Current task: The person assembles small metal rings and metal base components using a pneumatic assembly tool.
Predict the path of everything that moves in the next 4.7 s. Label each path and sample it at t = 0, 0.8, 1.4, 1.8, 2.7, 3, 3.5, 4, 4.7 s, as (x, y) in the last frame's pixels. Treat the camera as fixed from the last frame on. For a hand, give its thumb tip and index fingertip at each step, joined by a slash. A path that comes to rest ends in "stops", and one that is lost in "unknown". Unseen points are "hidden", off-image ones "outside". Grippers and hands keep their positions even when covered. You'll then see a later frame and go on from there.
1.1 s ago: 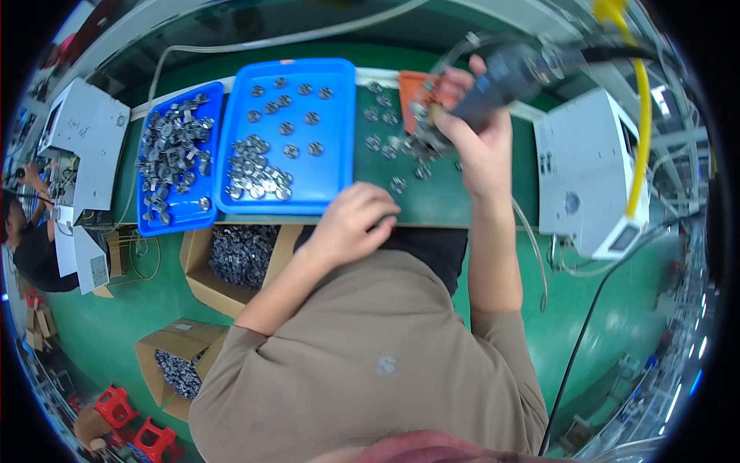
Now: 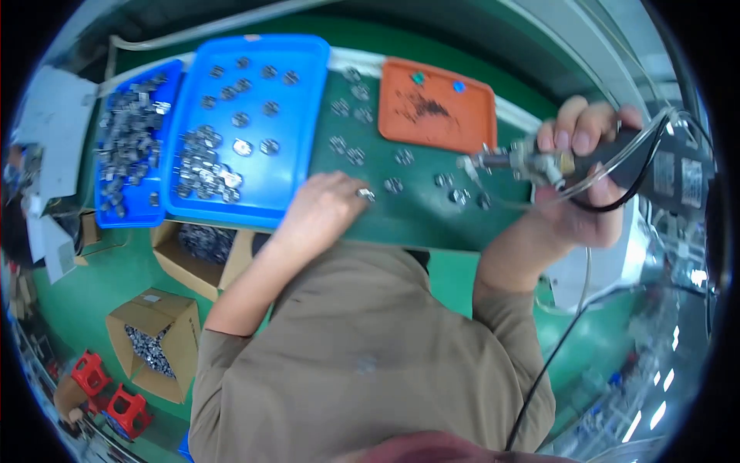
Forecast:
pneumatic screwdriver with air hoses: (601, 166) (609, 150) (617, 212) (580, 214) (568, 202) (550, 195) (517, 188) (490, 179) (484, 178)
small round metal base component: (393, 185) (393, 185) (393, 185) (393, 185) (397, 189) (404, 188) (412, 192) stops
left hand: (353, 210)/(361, 204) (355, 189)/(356, 184) (342, 190)/(343, 184) (361, 206)/(364, 195) (389, 199)/(393, 192) (389, 198)/(399, 188) (399, 201)/(404, 192) stops
right hand: (601, 194)/(628, 104) (584, 144)/(605, 98) (625, 201)/(637, 169) (614, 245)/(631, 194) (621, 261)/(622, 192) (614, 253)/(616, 194) (567, 233)/(567, 177) (540, 227)/(533, 171) (525, 228)/(527, 175)

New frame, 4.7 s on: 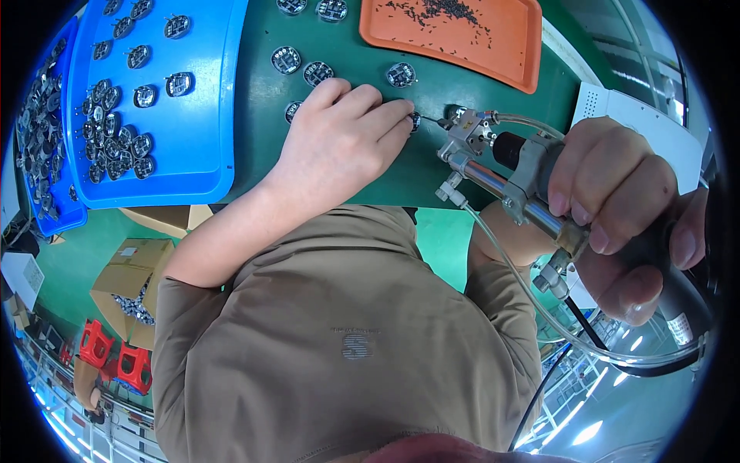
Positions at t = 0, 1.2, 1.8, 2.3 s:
pneumatic screwdriver with air hoses: (584, 191) (622, 236) (603, 227) (581, 223)
right hand: (617, 339)/(677, 279) (635, 309)/(687, 257) (628, 339)/(682, 295) (602, 337)/(676, 295)

